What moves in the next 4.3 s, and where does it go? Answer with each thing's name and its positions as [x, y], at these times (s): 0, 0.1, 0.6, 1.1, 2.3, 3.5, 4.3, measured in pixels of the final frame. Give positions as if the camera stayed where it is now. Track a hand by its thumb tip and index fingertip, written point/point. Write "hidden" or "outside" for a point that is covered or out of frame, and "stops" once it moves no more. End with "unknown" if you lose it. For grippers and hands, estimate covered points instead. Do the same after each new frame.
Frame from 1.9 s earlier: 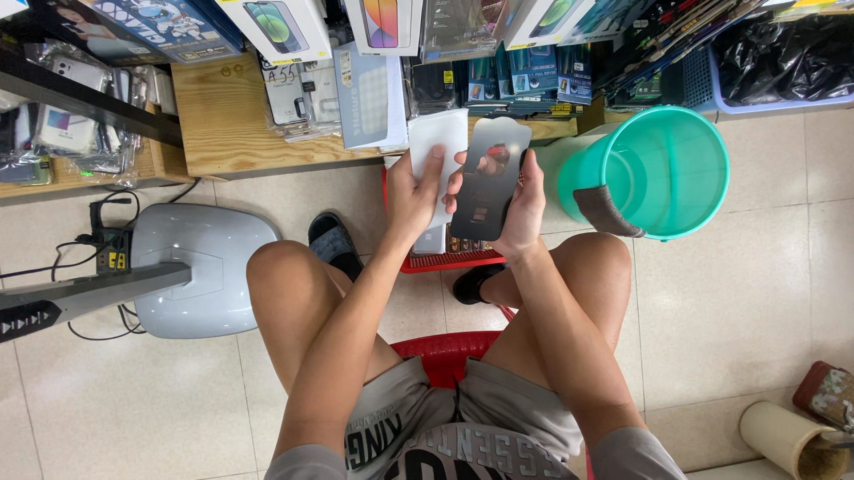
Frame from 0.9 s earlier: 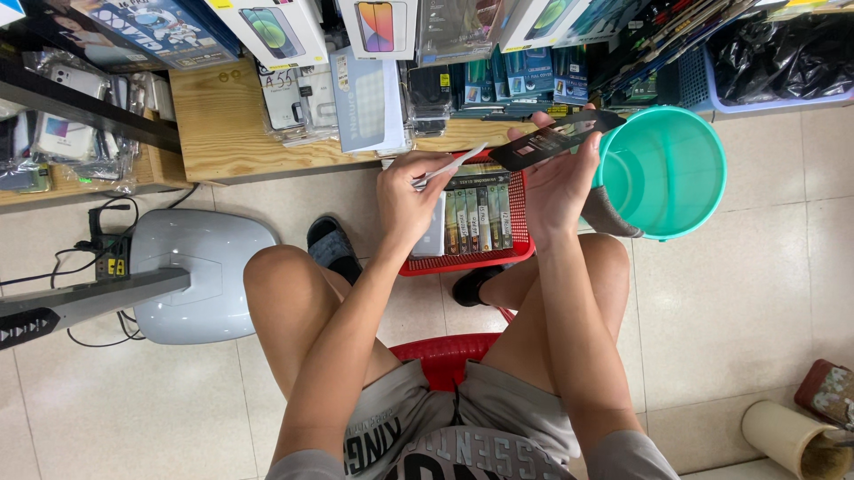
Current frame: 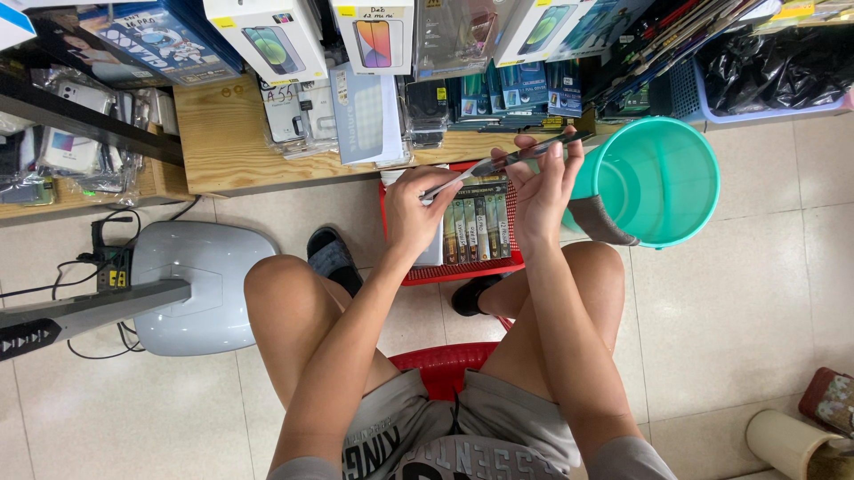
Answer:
black glass screen protector: [531, 151] [528, 151] [498, 144] hidden hidden hidden hidden
white protective sleeve: [454, 181] [458, 180] [464, 192] [451, 195] [430, 177] [486, 216] [489, 230]
left hand: [458, 181]/[463, 180] [458, 181]/[463, 179] [463, 184]/[462, 179] [452, 180]/[452, 173] [412, 167]/[389, 146] [433, 175]/[416, 162] [436, 179]/[422, 166]
right hand: [559, 148]/[568, 131] [549, 148]/[571, 131] [509, 153]/[534, 123] [466, 174]/[472, 165] [445, 181]/[450, 165] [479, 233]/[499, 219] [428, 240]/[435, 237]

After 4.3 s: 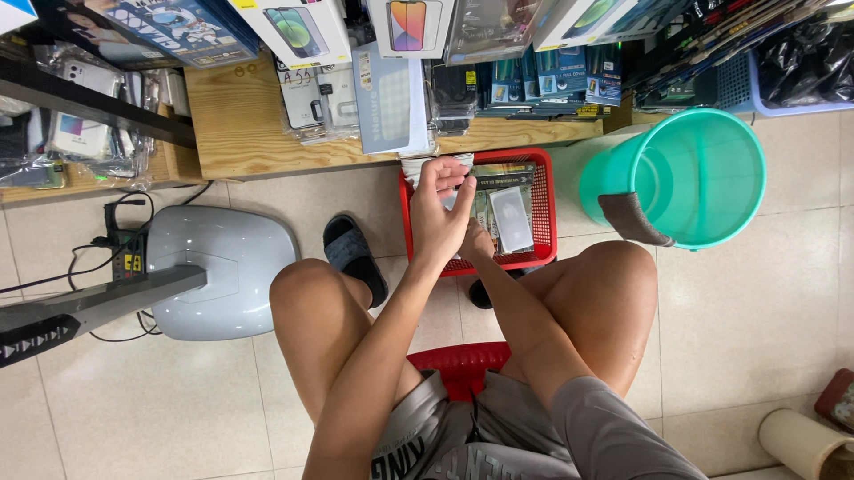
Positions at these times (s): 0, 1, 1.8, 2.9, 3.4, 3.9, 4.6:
black glass screen protector: hidden hidden hidden [538, 163] [587, 172] [580, 167] [503, 188]
white protective sleeve: hidden hidden [441, 160] [499, 180] [498, 207] [469, 179] [457, 145]
left hand: [473, 179]/[458, 164] [477, 180]/[462, 163] [454, 152]/[446, 140] [525, 222]/[496, 170] [528, 254]/[530, 195] [483, 170]/[478, 166] [473, 165]/[475, 191]
right hand: [450, 232]/[457, 229] [451, 229]/[458, 229] [464, 256]/[481, 203] [569, 147]/[558, 153] [622, 194]/[581, 121] [649, 156]/[581, 130] [544, 168]/[496, 167]

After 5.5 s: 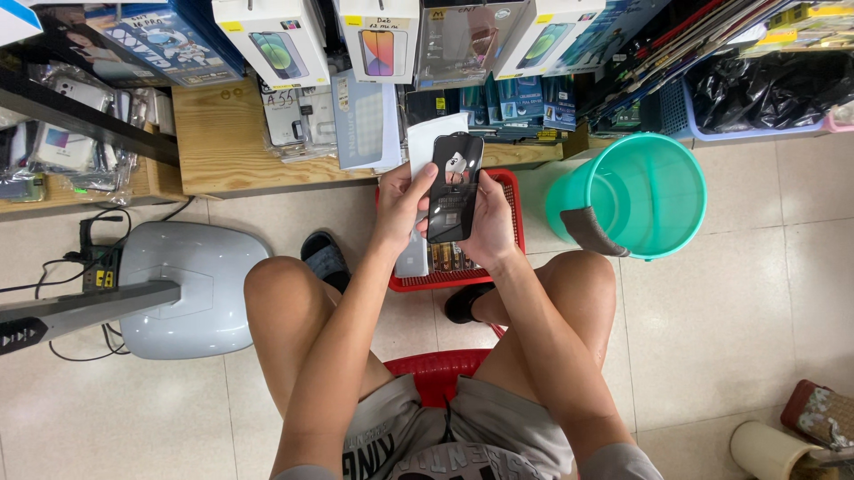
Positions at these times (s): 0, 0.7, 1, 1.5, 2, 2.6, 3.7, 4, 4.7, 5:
black glass screen protector: [454, 187] [454, 187] [455, 188] [457, 189] [468, 148] [469, 177] [482, 188] [482, 190] stops
white protective sleeve: [426, 151] [425, 149] [426, 151] [428, 151] [443, 159] [431, 156] [438, 163] [441, 167] stops
left hand: [435, 166]/[432, 191] [435, 166]/[436, 188] [435, 168]/[435, 191] [436, 167]/[435, 190] [427, 163]/[452, 163] [450, 171]/[449, 170] [450, 169]/[459, 173] [449, 172]/[462, 176] [453, 175]/[465, 180] [454, 177]/[465, 184]
right hand: [484, 171]/[437, 177] [484, 174]/[437, 176] [485, 174]/[439, 179] [484, 176]/[441, 178] [475, 169]/[474, 146] [437, 190]/[465, 152] [529, 171]/[453, 168] [529, 168]/[452, 172] [531, 168]/[454, 174] [532, 171]/[458, 179]

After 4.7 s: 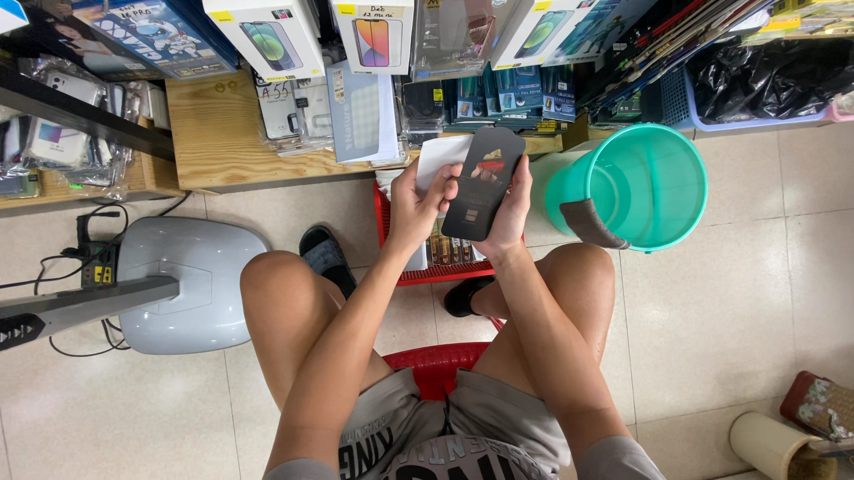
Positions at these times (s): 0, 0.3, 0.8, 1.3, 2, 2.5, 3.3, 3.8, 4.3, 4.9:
black glass screen protector: [483, 184] [484, 184] [484, 184] [479, 182] [520, 149] [516, 142] [530, 129] [504, 143] [480, 152] hidden
white protective sleeve: [439, 163] [439, 164] [440, 166] [437, 161] [434, 165] [448, 179] [453, 197] [453, 213] [448, 215] [443, 204]
left hand: [449, 167]/[461, 172] [449, 169]/[461, 176] [450, 168]/[463, 178] [446, 169]/[459, 175] [431, 159]/[434, 168] [447, 175]/[451, 180] [451, 191]/[458, 182] [457, 184]/[453, 195] [453, 182]/[449, 198] [443, 172]/[447, 181]
right hand: [528, 160]/[450, 166] [530, 163]/[454, 171] [530, 162]/[456, 171] [526, 157]/[452, 167] [561, 142]/[504, 114] [525, 140]/[529, 126] [542, 138]/[549, 136] [510, 143]/[530, 128] [478, 162]/[505, 120] [476, 164]/[451, 170]

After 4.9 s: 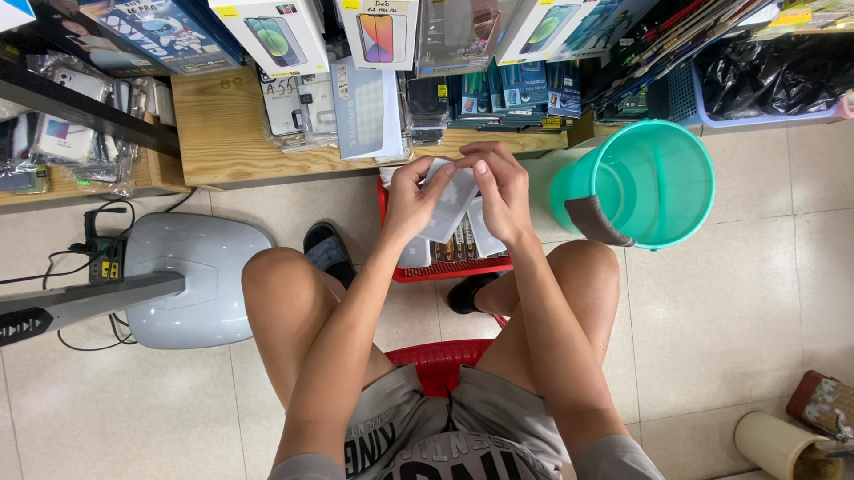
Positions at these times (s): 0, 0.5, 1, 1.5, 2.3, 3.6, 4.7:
white protective sleeve: [448, 200] [447, 186] [426, 168] [469, 178] [482, 207] [490, 224] [490, 224]
white protective sleeve: [416, 252] [416, 252] [416, 252] [416, 252] hidden [414, 245] [423, 186]
left hand: [449, 168]/[452, 176] [433, 155]/[446, 155] [422, 151]/[425, 128] [426, 152]/[412, 125] [443, 159]/[429, 133] [426, 155]/[409, 136] [449, 159]/[414, 148]
right hand: [482, 159]/[457, 165] [450, 177]/[471, 143] [413, 200]/[437, 158] [460, 210]/[485, 191] [472, 235]/[487, 222] [429, 209]/[436, 215] [427, 233]/[435, 222]

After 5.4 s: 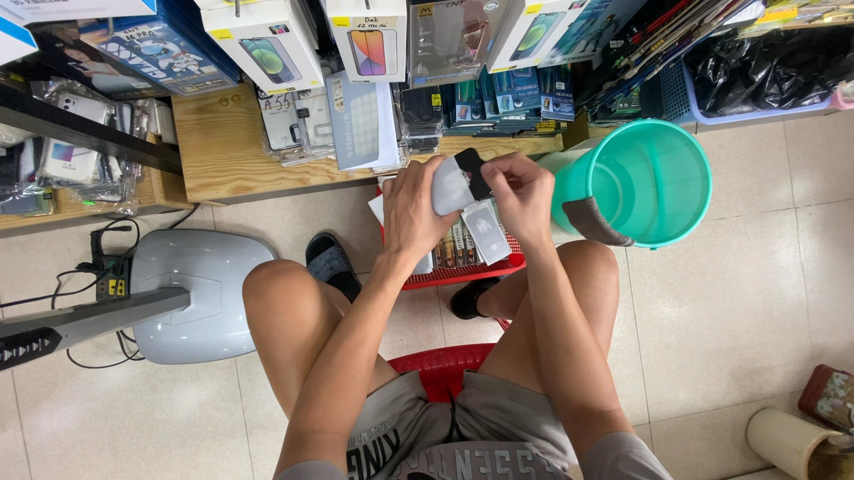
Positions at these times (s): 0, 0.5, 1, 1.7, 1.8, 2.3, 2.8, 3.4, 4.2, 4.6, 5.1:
black glass screen protector: [471, 173] [491, 173] [511, 160] [454, 191] [452, 191] [447, 187] [446, 187] [447, 186] [449, 183] [448, 163] [455, 198]
white protective sleeve: [450, 188] [456, 198] [420, 180] [406, 155] [404, 155] [400, 154] [397, 153] [400, 153] [398, 151] [407, 146] [409, 157]
left hand: [455, 214]/[443, 157] [482, 230]/[466, 175] [418, 165]/[402, 154] [429, 163]/[429, 187] [428, 163]/[429, 190] [425, 159]/[425, 187] [423, 160]/[424, 188] [424, 162]/[423, 191] [420, 157]/[425, 184] [408, 161]/[437, 160] [448, 170]/[443, 172]
right hand: [489, 168]/[484, 171] [468, 194]/[473, 156] [564, 146]/[494, 116] [483, 170]/[444, 171] [483, 169]/[443, 171] [477, 167]/[431, 172] [476, 166]/[430, 173] [476, 165]/[431, 173] [482, 173]/[444, 166] [439, 181]/[454, 151] [435, 199]/[447, 162]

